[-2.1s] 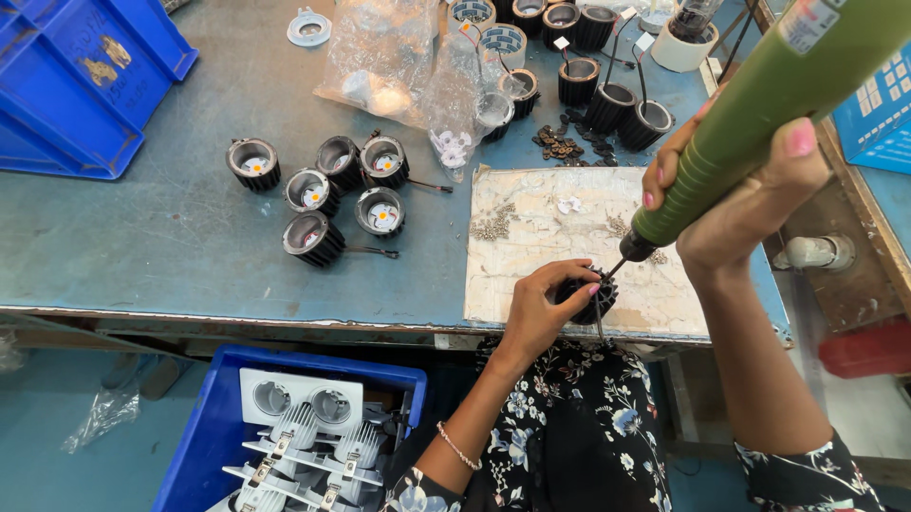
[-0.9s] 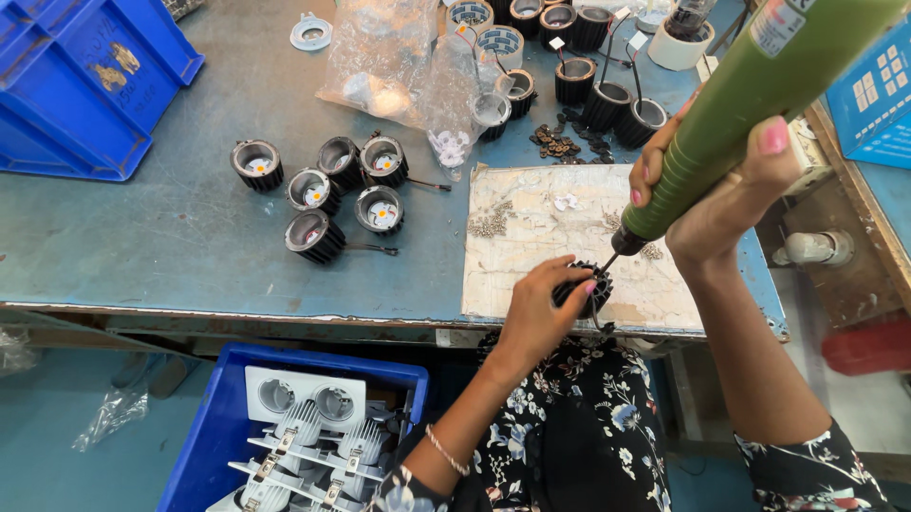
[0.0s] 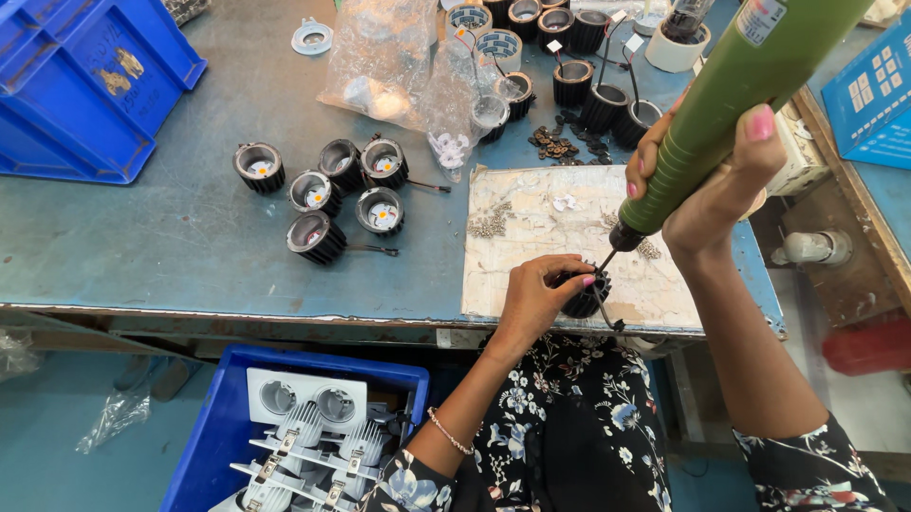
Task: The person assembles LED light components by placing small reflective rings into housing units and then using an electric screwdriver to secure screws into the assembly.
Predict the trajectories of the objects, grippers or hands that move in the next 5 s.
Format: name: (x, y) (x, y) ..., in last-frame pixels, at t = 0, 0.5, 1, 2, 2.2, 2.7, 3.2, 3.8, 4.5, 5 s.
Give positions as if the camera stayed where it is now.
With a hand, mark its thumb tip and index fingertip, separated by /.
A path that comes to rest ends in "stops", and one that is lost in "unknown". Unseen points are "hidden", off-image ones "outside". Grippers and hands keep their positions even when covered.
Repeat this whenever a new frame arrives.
green electric screwdriver: (712, 114) (718, 116) (712, 119) (699, 119) (710, 118) (702, 126) (778, 125) (818, 199) (843, 215) (800, 233)
left hand: (590, 280)/(589, 267) (586, 280)/(585, 264) (589, 307)/(585, 269) (588, 308)/(586, 272) (587, 308)/(585, 273) (587, 308)/(586, 274) (586, 314)/(582, 275) (527, 222)/(523, 217) (545, 252)/(551, 244) (577, 337)/(571, 332)
right hand: (773, 123)/(678, 124) (778, 131)/(684, 130) (784, 130)/(686, 135) (765, 130)/(666, 139) (783, 127)/(676, 137) (783, 136)/(670, 143) (909, 125)/(773, 129) outside/(816, 186) outside/(864, 190) (900, 228)/(810, 207)

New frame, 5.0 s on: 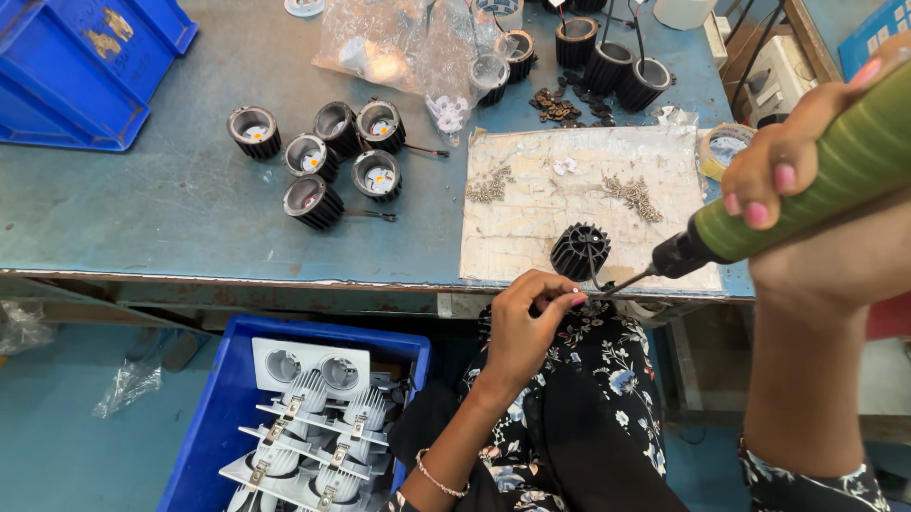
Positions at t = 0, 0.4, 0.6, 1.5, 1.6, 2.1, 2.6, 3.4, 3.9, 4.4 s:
green electric screwdriver: (811, 178) (804, 191) (832, 192) (896, 194) (895, 193) (895, 188) (895, 204) (809, 293) (799, 281) (797, 269)
left hand: (579, 297)/(573, 292) (575, 294)/(574, 288) (506, 226)/(506, 221) (628, 172)/(630, 172) (634, 173)/(634, 173) (642, 192)/(641, 187) (673, 160)/(673, 154) (616, 333)/(615, 321) (616, 327)/(618, 313) (615, 325)/(610, 304)
right hand: outside/(824, 150) outside/(813, 158) outside/(853, 164) outside outside outside/(902, 162) outside (902, 254)/(879, 296) (866, 258)/(851, 292) (863, 244)/(856, 271)

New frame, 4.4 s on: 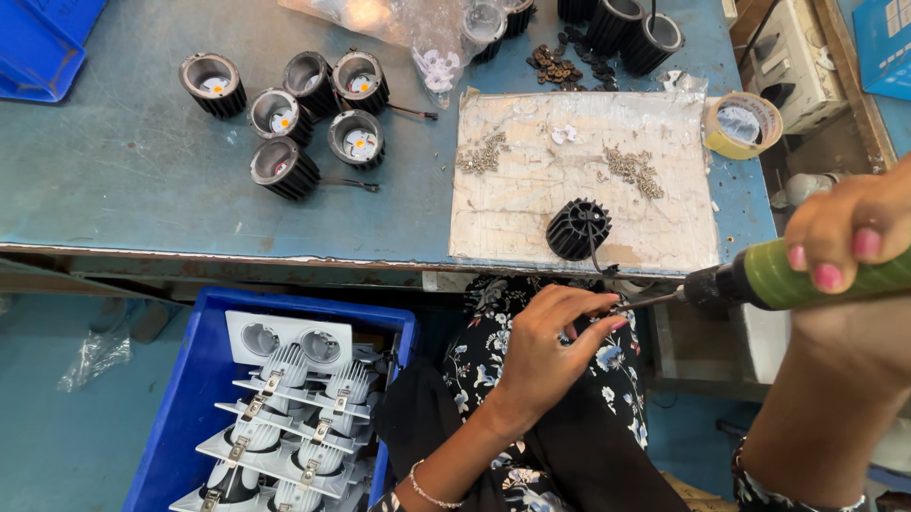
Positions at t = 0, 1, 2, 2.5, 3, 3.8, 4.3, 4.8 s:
green electric screwdriver: (814, 267) (740, 75) (705, 55) (713, 49) (713, 50) (722, 46) (740, 52) (748, 68)
left hand: (617, 322)/(613, 299) (594, 248)/(571, 194) (596, 254)/(578, 197) (595, 249)/(573, 201) (595, 250)/(574, 202) (594, 250)/(556, 195) stops
right hand: (893, 244)/(879, 273) (879, 56)/(757, 41) (811, 34)/(698, 46) (831, 26)/(709, 41) (831, 23)/(711, 44) (841, 51)/(705, 52) (870, 37)/(733, 41) (889, 66)/(753, 53)

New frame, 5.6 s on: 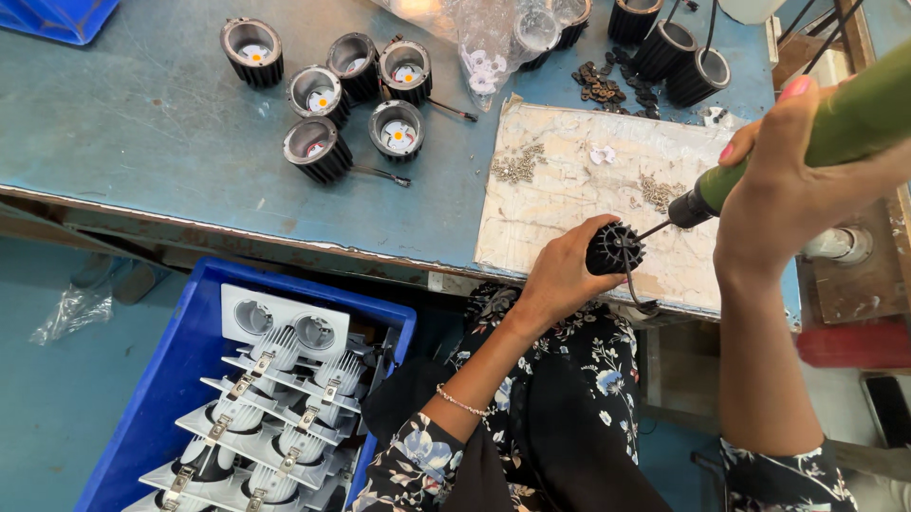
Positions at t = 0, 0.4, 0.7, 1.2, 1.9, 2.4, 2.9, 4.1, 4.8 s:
green electric screwdriver: (797, 146) (793, 138) (796, 137) (794, 132) (825, 125) (815, 113) (813, 108) (907, 71) (875, 141)
black finned LED housing: (613, 249) (610, 249) (609, 248) (610, 247) (611, 249) (609, 250) (611, 249) (626, 265) (612, 255)
left hand: (624, 281)/(613, 221) (621, 280)/(612, 220) (620, 278)/(613, 218) (620, 278)/(612, 218) (622, 279)/(612, 220) (620, 282)/(611, 221) (621, 280)/(612, 221) (629, 295)/(644, 240) (625, 289)/(618, 228)
right hand: (791, 114)/(839, 107) (802, 104)/(836, 80) outside/(832, 96) outside/(794, 120) outside/(805, 117) outside/(791, 116) outside/(791, 110) outside outside/(883, 118)

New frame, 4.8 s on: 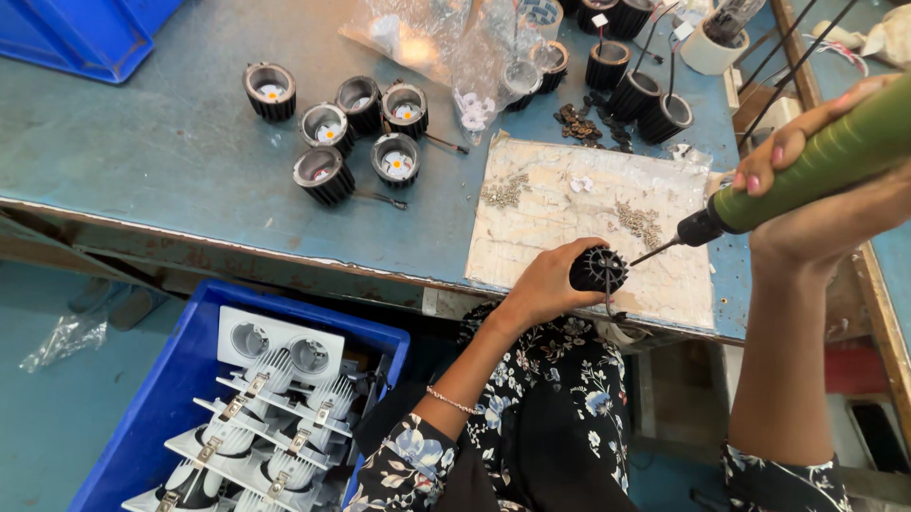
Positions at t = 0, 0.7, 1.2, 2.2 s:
green electric screwdriver: (814, 164) (764, 167) (745, 168) (750, 158)
right hand: outside/(819, 144) (876, 169)/(774, 148) (793, 136)/(754, 138) (729, 136)/(751, 132)

